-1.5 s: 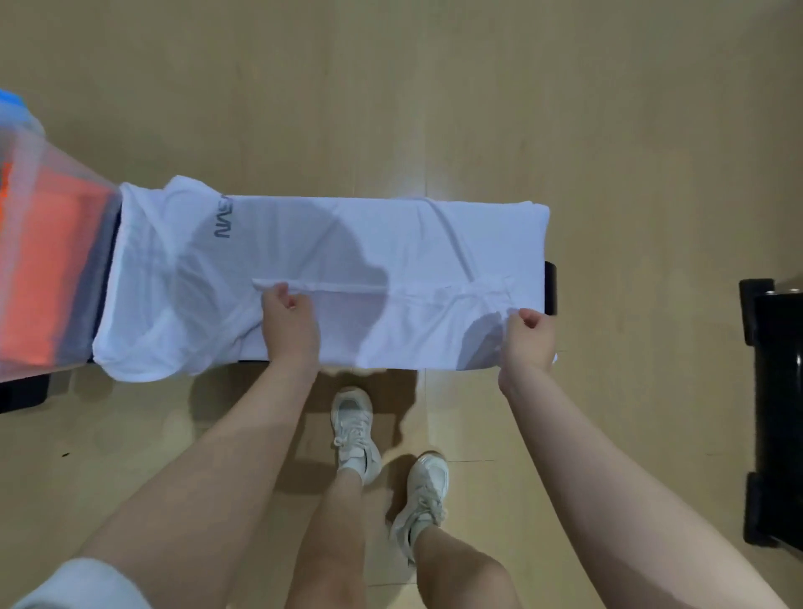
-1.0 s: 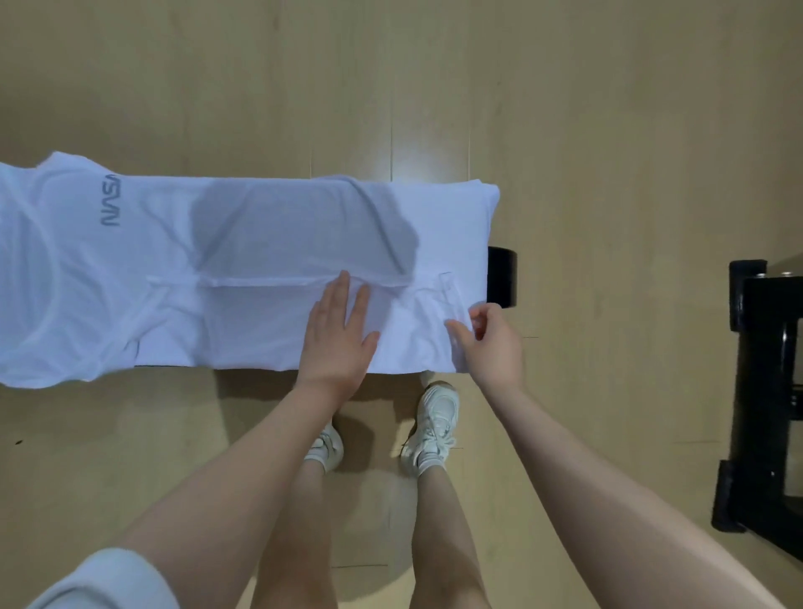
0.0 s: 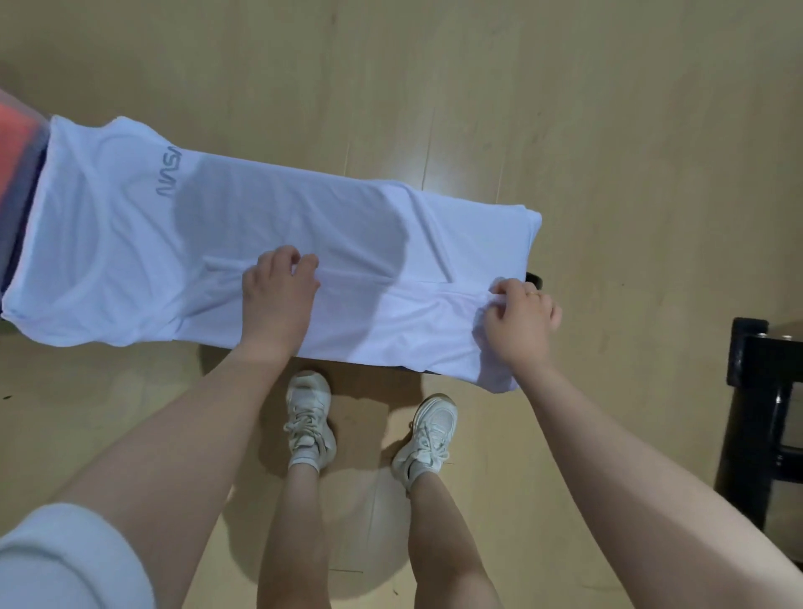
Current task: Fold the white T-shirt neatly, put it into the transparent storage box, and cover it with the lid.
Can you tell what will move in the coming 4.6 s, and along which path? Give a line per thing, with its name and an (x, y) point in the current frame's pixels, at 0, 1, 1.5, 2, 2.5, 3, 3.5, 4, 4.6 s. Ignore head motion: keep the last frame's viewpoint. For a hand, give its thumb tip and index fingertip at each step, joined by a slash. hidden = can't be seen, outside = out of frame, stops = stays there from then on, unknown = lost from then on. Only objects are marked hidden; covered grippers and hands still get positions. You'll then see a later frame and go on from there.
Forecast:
white T-shirt: (276, 257) (297, 262) (282, 259) (261, 265) (263, 244) (293, 265) (269, 209) (269, 256) (288, 254)
left hand: (306, 283)/(303, 270) (391, 353)/(369, 295) (331, 342)/(292, 273) (161, 352)/(154, 318) (168, 168)/(185, 180) (276, 163)/(270, 184) (279, 104)/(276, 108) (241, 251)/(243, 246) (418, 238)/(410, 233)
right hand: (500, 302)/(494, 294) (532, 352)/(548, 326) (437, 353)/(466, 303) (212, 308)/(231, 265) (277, 168)/(299, 166) (330, 194)/(333, 206) (333, 136)/(339, 130) (424, 257)/(417, 258) (520, 215)/(526, 226)

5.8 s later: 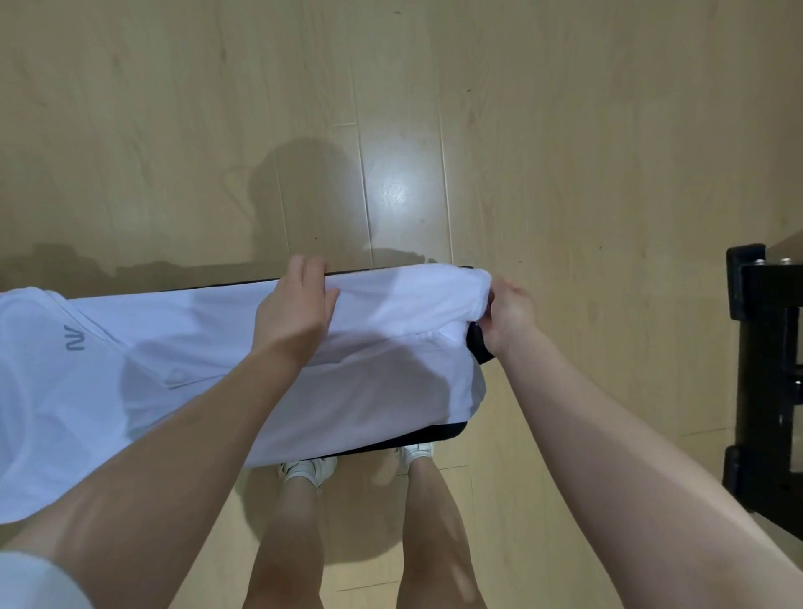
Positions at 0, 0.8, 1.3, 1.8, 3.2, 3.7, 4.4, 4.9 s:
white T-shirt: (226, 377) (243, 386) (236, 388) (231, 381) (172, 386) (168, 394) (189, 376) (179, 375)
left hand: (328, 286)/(316, 277) (379, 351)/(374, 343) (378, 364)/(370, 352) (241, 350)/(195, 316) outside/(10, 352) outside outside (21, 507)/(7, 510)
right hand: (486, 282)/(481, 281) (477, 344)/(478, 358) (491, 335)/(503, 321) (358, 346)/(382, 294) (113, 378)/(99, 362) (91, 321)/(109, 304) (108, 396)/(110, 345) (113, 455)/(117, 438)

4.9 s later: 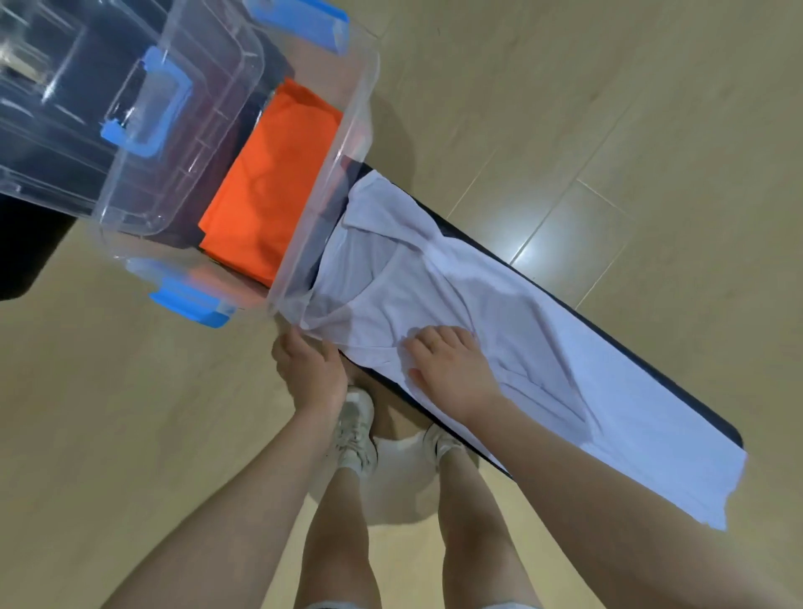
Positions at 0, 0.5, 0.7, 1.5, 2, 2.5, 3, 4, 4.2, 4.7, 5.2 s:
white T-shirt: (508, 352) (494, 352) (484, 341) (478, 365) (487, 368) (475, 414) (530, 412) (529, 406) (531, 415) (534, 406) (534, 405)
left hand: (321, 342)/(298, 330) (309, 305)/(314, 310) (311, 304)/(319, 304) (316, 300)/(329, 299) (293, 285)/(287, 299) (301, 329)/(289, 343) (506, 458)/(501, 467) (487, 464)/(478, 445) (502, 430)/(462, 388) (539, 481)/(496, 401) (543, 508)/(514, 488)
right hand: (418, 365)/(416, 351) (413, 327)/(421, 331) (372, 354)/(382, 323) (390, 196)/(397, 168) (409, 172)/(416, 165) (442, 209)/(430, 204) (592, 345)/(582, 352) (590, 350)/(586, 338) (518, 375)/(512, 331) (570, 391)/(572, 337) (695, 476)/(698, 430)

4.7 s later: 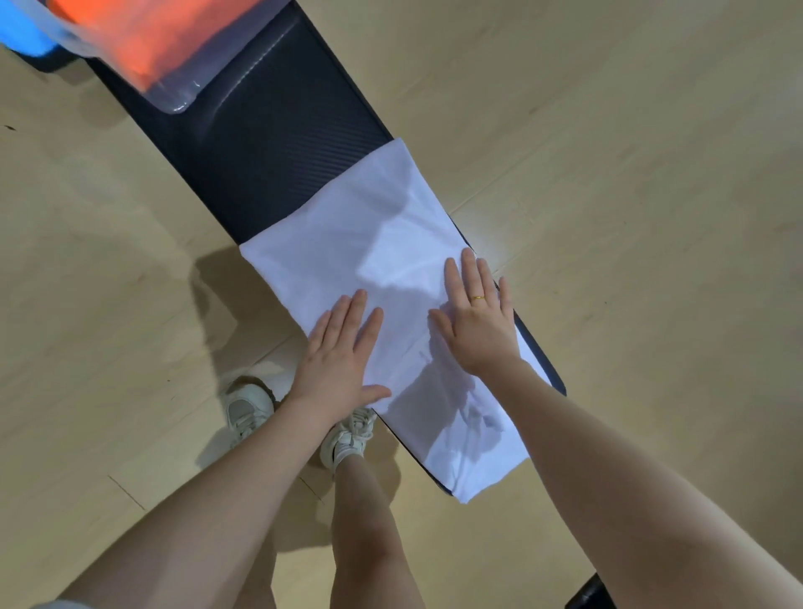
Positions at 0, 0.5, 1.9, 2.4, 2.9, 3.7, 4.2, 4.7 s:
white T-shirt: (399, 320) (399, 320) (401, 288) (379, 270) (363, 261) (364, 262) (373, 274) (414, 344)
left hand: (382, 397)/(363, 308) (378, 416)/(356, 401) (306, 303)/(343, 322) (296, 248)/(285, 273) (268, 237)/(246, 220) (335, 276)/(276, 232) (340, 357)/(342, 370) (348, 405)/(345, 398)
right hand: (435, 307)/(452, 262) (519, 407)/(532, 372) (498, 244)/(488, 243) (430, 189)/(435, 193) (420, 165)/(423, 154) (412, 224)/(425, 180) (464, 290)/(469, 296) (505, 328)/(501, 335)

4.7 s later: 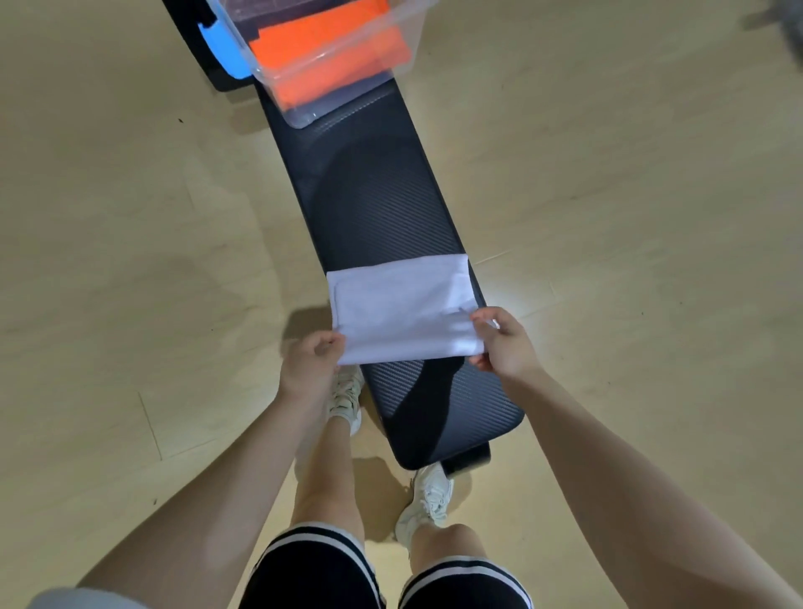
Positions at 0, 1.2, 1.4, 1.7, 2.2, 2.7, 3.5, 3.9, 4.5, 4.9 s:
white T-shirt: (404, 310) (403, 286) (398, 285) (399, 284) (383, 301) (332, 62) outside (325, 23) outside outside
left hand: (344, 337)/(343, 334) (367, 300)/(358, 270) (364, 303)/(357, 267) (342, 285)/(325, 285) (320, 288)/(320, 293) (256, 72)/(230, 63) (265, 17)/(271, 12) (289, 73)/(304, 63) outside outside
right hand: (476, 320)/(470, 324) (388, 299)/(400, 272) (431, 287)/(446, 260) (473, 295)/(480, 288) (439, 317)/(444, 319) (456, 94)/(483, 101) outside (377, 40)/(372, 18) outside outside

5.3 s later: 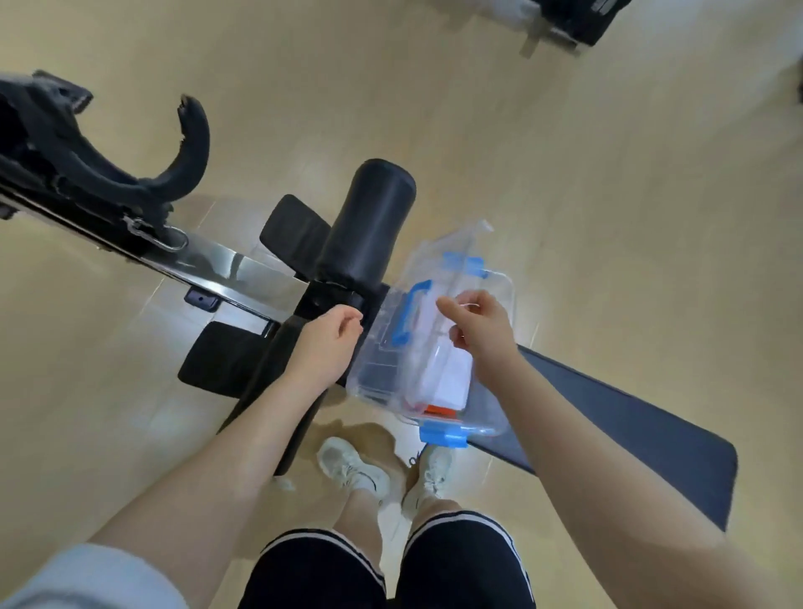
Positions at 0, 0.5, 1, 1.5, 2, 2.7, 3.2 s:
clear lid with blue handle: (417, 324) (448, 343) (422, 352) (405, 358) (405, 361) (417, 352) (416, 352)
clear storage box with blue latches: (452, 354) (450, 348) (430, 352) (421, 357) stops
left hand: (354, 316)/(361, 311) (412, 349)/(396, 324) (381, 339)/(374, 313) (436, 377)/(437, 308) (438, 376)/(438, 308) (382, 400)/(368, 422) (377, 418)/(375, 419)
right hand: (438, 302)/(456, 305) (512, 345)/(515, 349) (476, 366)/(487, 367) (473, 283)/(485, 270) (471, 289)/(471, 276) (444, 361)/(425, 324) (466, 362)/(449, 326)

